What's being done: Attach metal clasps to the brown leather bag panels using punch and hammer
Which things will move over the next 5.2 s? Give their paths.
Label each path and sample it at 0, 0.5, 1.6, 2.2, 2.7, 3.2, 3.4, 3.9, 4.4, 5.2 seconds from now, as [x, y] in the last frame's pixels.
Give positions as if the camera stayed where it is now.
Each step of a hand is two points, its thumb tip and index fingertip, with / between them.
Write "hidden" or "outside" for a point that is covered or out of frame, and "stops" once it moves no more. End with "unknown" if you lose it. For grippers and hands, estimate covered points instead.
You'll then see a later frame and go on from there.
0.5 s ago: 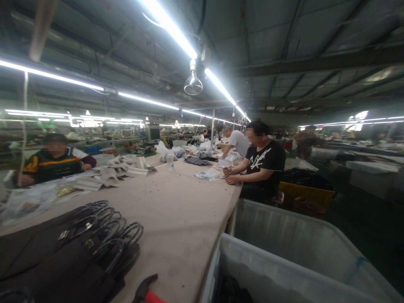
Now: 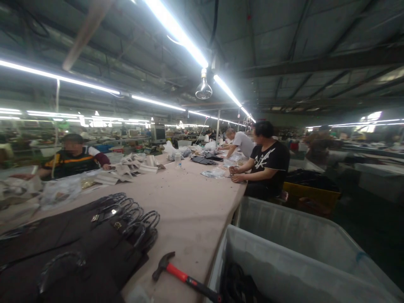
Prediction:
brown leather bag panel with handles: [79, 282] outside outside outside outside outside outside outside outside outside

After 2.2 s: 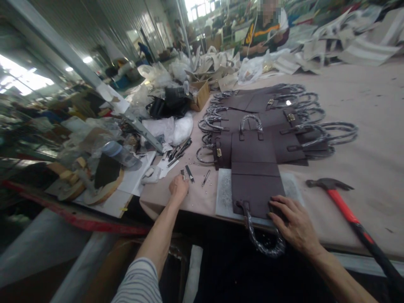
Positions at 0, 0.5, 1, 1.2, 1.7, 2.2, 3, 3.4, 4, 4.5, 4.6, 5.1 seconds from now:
flat dark metal punch: [189, 173] [200, 172] [207, 172] [215, 179] [253, 190] [265, 195] [267, 191] [272, 191] [279, 194] [288, 201] [291, 203] [293, 203]
left hand: [186, 180]/[185, 180] [193, 179]/[193, 177] [194, 175]/[195, 175] [202, 176]/[202, 175] [231, 194]/[227, 189] [248, 205]/[247, 201] [252, 206]/[253, 202] [253, 205]/[256, 202] [255, 205]/[257, 204] stops

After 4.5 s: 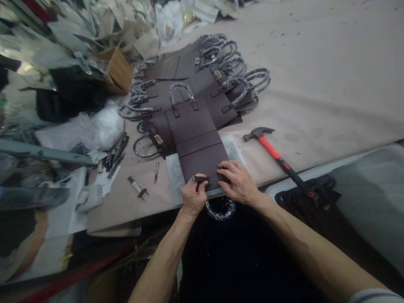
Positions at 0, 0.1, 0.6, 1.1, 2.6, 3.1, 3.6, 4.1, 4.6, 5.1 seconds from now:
red and black claw hammer: [281, 162] [281, 162] [281, 162] [281, 162] [245, 186] [283, 162] [284, 168] stops
right hand: [220, 182]/[215, 173] [220, 182]/[216, 173] [220, 182]/[216, 173] [219, 183]/[216, 174] [244, 192]/[258, 199] [276, 158]/[277, 166] [217, 182]/[214, 173] stops

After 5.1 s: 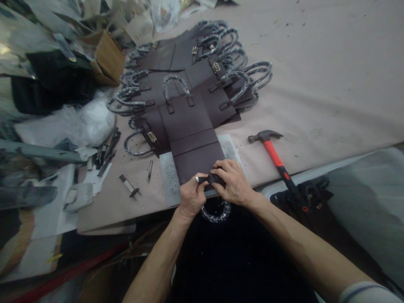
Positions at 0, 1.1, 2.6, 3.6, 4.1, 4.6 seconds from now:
flat dark metal punch: [201, 179] [204, 179] [207, 176] [146, 173] [145, 178] [145, 178]
left hand: [203, 180]/[207, 177] [207, 181]/[208, 177] [210, 180]/[210, 174] [144, 178]/[145, 176] [137, 174]/[140, 174] [153, 171]/[151, 172]
right hand: [213, 183]/[210, 174] [271, 178]/[266, 184] [234, 171]/[233, 159] [214, 187]/[209, 171] stops

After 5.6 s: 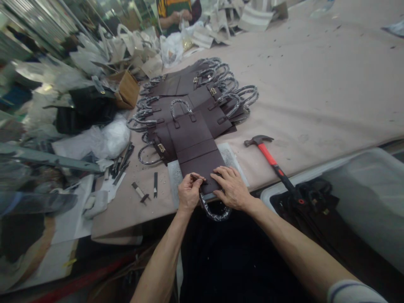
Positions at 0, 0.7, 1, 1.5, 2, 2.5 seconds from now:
red and black claw hammer: [276, 169] [276, 169] [276, 169] [261, 176] [236, 186] [228, 190]
left hand: [202, 178]/[200, 178] [203, 182]/[207, 181] [205, 181]/[209, 180] stops
right hand: [215, 192]/[210, 175] [215, 191]/[210, 176] [235, 174]/[235, 164] unknown

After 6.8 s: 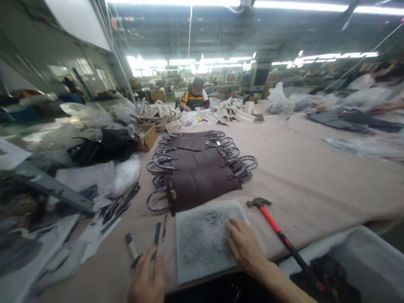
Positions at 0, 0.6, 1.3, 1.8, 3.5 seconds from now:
brown leather bag panel with handles: [203, 185] [207, 177] [211, 200] stops
right hand: [231, 238]/[225, 228] [233, 232]/[229, 221] [240, 230]/[237, 219] [231, 242]/[225, 233] [228, 243]/[223, 235]

